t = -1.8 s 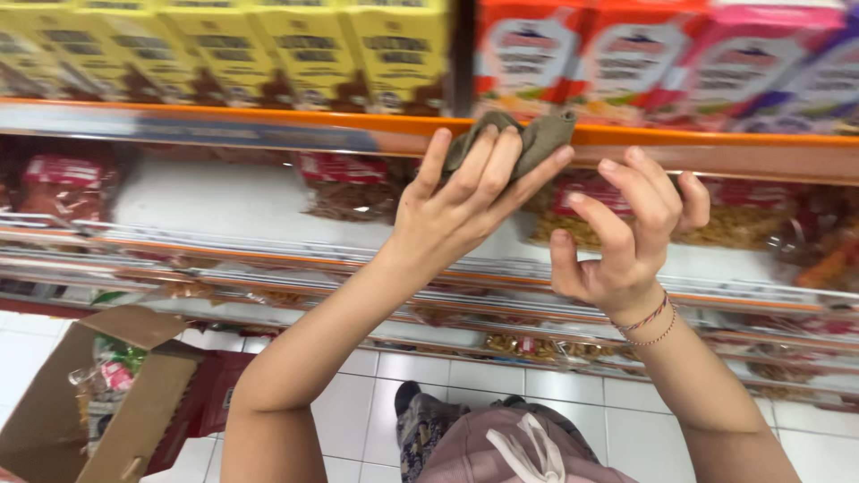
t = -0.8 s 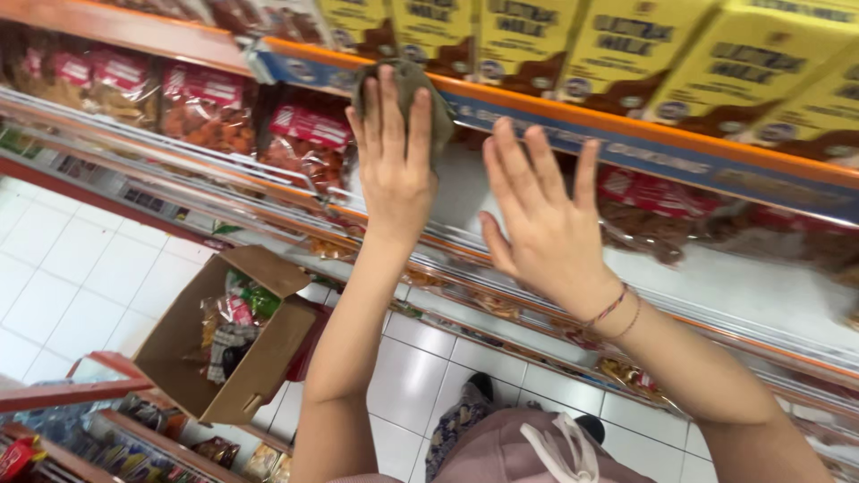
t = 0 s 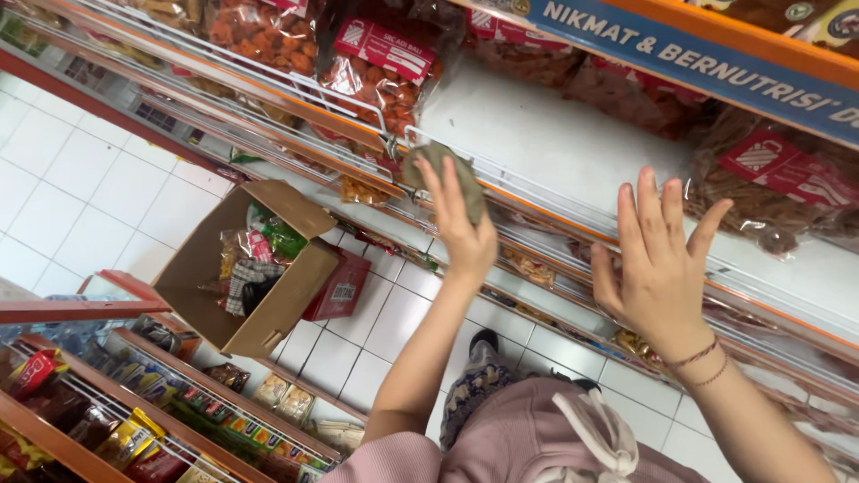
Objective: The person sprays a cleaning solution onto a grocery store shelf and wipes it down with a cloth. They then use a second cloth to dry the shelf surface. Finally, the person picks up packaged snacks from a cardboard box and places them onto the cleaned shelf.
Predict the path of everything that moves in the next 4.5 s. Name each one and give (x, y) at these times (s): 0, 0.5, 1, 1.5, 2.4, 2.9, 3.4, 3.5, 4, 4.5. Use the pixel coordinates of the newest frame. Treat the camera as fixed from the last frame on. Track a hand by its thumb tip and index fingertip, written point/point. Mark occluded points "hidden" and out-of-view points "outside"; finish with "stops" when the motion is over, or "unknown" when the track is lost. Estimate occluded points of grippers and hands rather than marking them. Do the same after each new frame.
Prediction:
olive green cloth: (446, 180) (420, 166) (396, 164) (415, 174) (628, 268) (809, 345) outside outside outside outside
left hand: (475, 198)/(446, 158) (455, 183)/(416, 151) (427, 188)/(390, 148) (443, 204)/(416, 162) (622, 286)/(671, 283) (778, 360)/(858, 366) outside outside outside outside
right hand: (600, 245)/(627, 189) (607, 241)/(636, 192) (539, 272)/(544, 220) (540, 263)/(546, 212) (674, 328)/(703, 292) (856, 436)/outside outside outside outside outside

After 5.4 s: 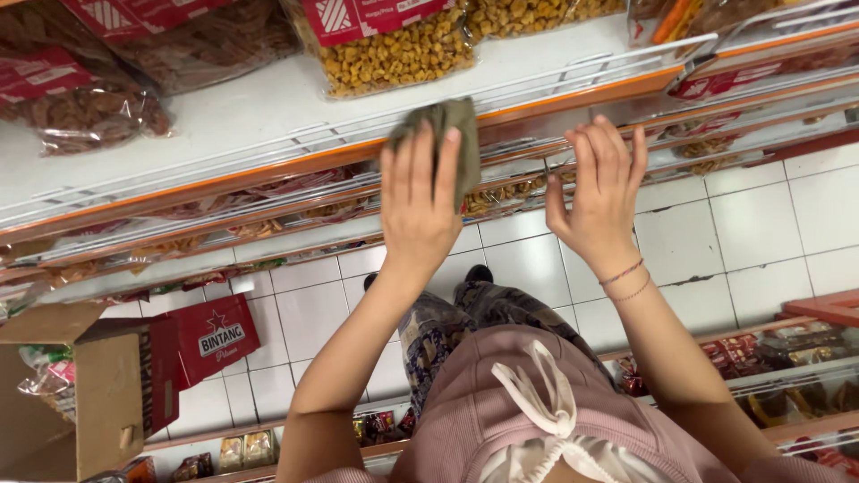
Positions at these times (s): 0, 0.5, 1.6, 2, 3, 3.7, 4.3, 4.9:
olive green cloth: (436, 145) (570, 137) (100, 245) outside outside (129, 434) (190, 394) hidden
black-and-white checkered cloth: (64, 400) (64, 400) (64, 400) (64, 400) (64, 400) (64, 400) (64, 400) (183, 427)
left hand: (438, 186)/(454, 137) (593, 177)/(606, 121) (170, 250)/(144, 210) outside outside (175, 446)/(163, 449) (247, 416)/(249, 409) (124, 480)/(112, 476)
right hand: (557, 175)/(572, 131) (632, 177)/(647, 128) (229, 264)/(190, 236) (72, 320)/(25, 300) (10, 365)/outside (151, 426)/(156, 405) (211, 392)/(212, 368) (163, 449)/(115, 432)

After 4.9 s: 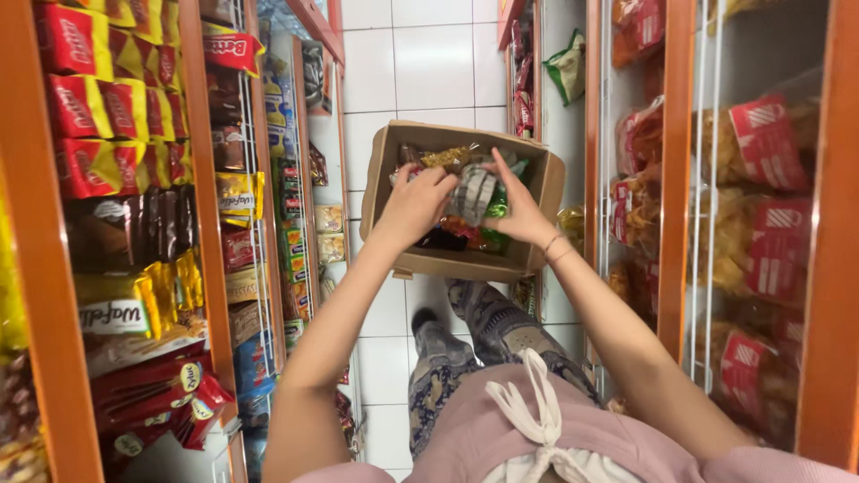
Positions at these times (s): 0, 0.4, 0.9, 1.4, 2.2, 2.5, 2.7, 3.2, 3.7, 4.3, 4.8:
black-and-white checkered cloth: (470, 193) (481, 164) (565, 106) (718, 166) hidden hidden hidden hidden hidden hidden hidden
left hand: (447, 197)/(454, 183) (455, 173)/(457, 149) (567, 290)/(571, 232) outside unknown
right hand: (482, 223)/(493, 151) (512, 180)/(485, 151) (668, 168)/(608, 70) (762, 317)/outside unknown

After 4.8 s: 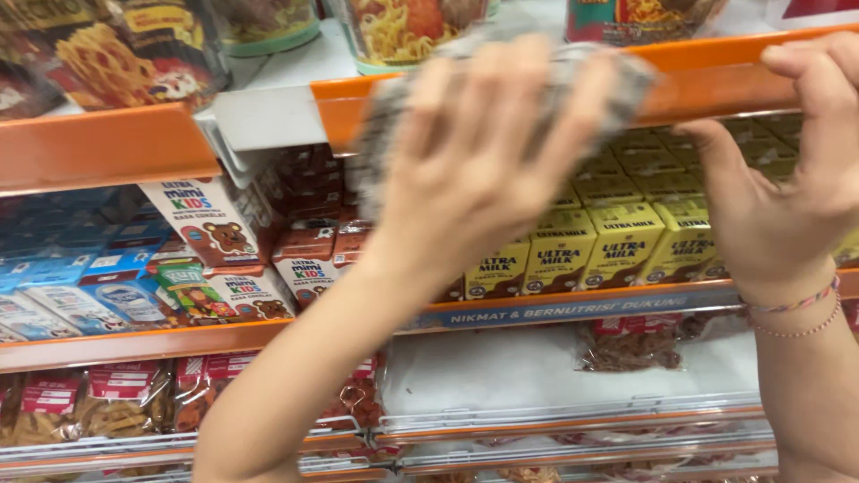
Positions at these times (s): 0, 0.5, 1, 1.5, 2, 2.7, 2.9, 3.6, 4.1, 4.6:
black-and-white checkered cloth: (503, 118) (716, 82) outside outside outside outside outside outside outside outside
left hand: (541, 123)/(589, 57) (775, 92)/(857, 16) outside outside outside unknown
right hand: (710, 149)/(774, 98) (823, 119)/outside outside outside outside outside outside outside outside outside

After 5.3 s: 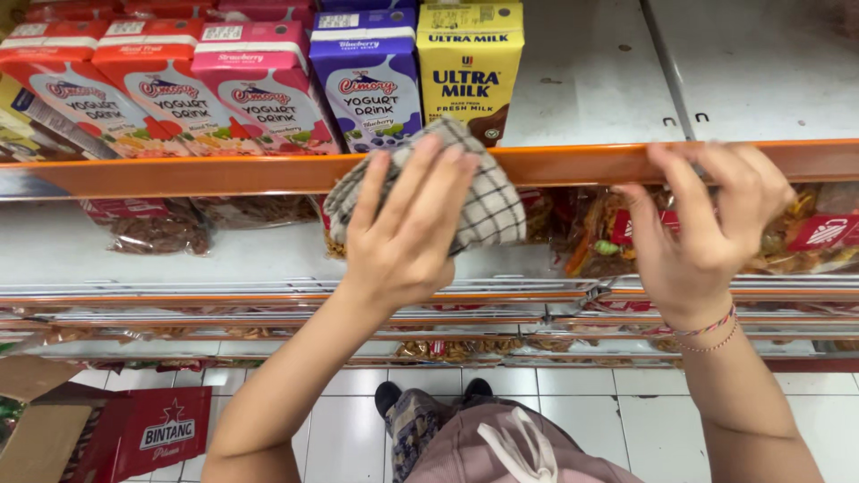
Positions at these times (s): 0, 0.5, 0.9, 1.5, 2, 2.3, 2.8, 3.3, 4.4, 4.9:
black-and-white checkered cloth: (429, 195) (524, 217) (614, 204) (327, 193) (114, 172) outside outside outside (43, 283) (89, 282)
left hand: (447, 211)/(475, 156) (546, 222)/(554, 166) (659, 201)/(688, 155) (354, 195)/(360, 154) (149, 188)/(146, 152) (34, 187)/(21, 149) outside outside (74, 287)/outside (120, 283)/(67, 256)
right hand: (628, 189)/(655, 158) (628, 202)/(647, 187) (660, 208)/(766, 181) (475, 237)/(499, 189) (282, 236)/(241, 180) (207, 234)/(154, 181) (73, 232)/(14, 178) (3, 247)/outside (102, 280)/(51, 227) (118, 298)/(70, 255)

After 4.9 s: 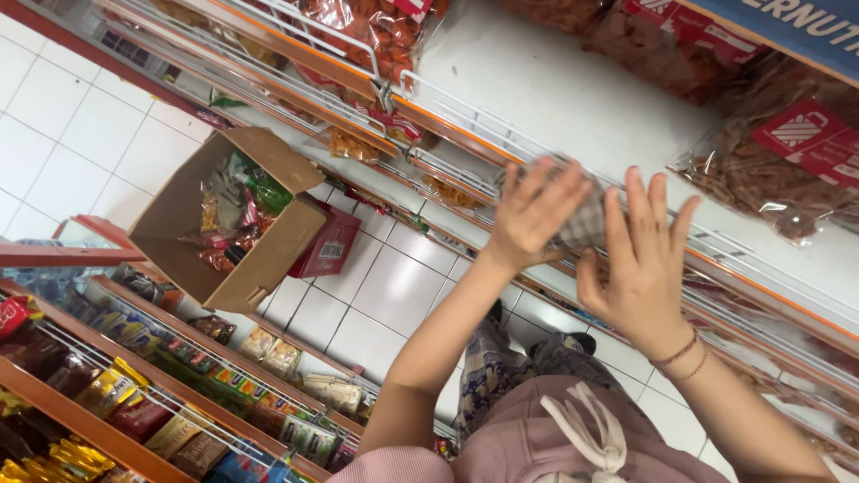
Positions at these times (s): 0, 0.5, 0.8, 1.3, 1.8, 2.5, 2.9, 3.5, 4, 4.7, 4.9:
black-and-white checkered cloth: (557, 208) (502, 186) (522, 214) (530, 213) (471, 177) (680, 290) (812, 348) outside outside outside outside
left hand: (575, 222)/(575, 176) (515, 214)/(523, 172) (549, 220)/(570, 209) (549, 221)/(564, 206) (487, 186)/(503, 166) (704, 301)/(731, 288) (835, 356)/outside outside outside outside outside
right hand: (594, 249)/(613, 189) (613, 252)/(608, 208) (610, 253)/(600, 231) (611, 253)/(600, 236) (600, 242)/(592, 226) (758, 347)/(751, 339) outside outside outside outside outside

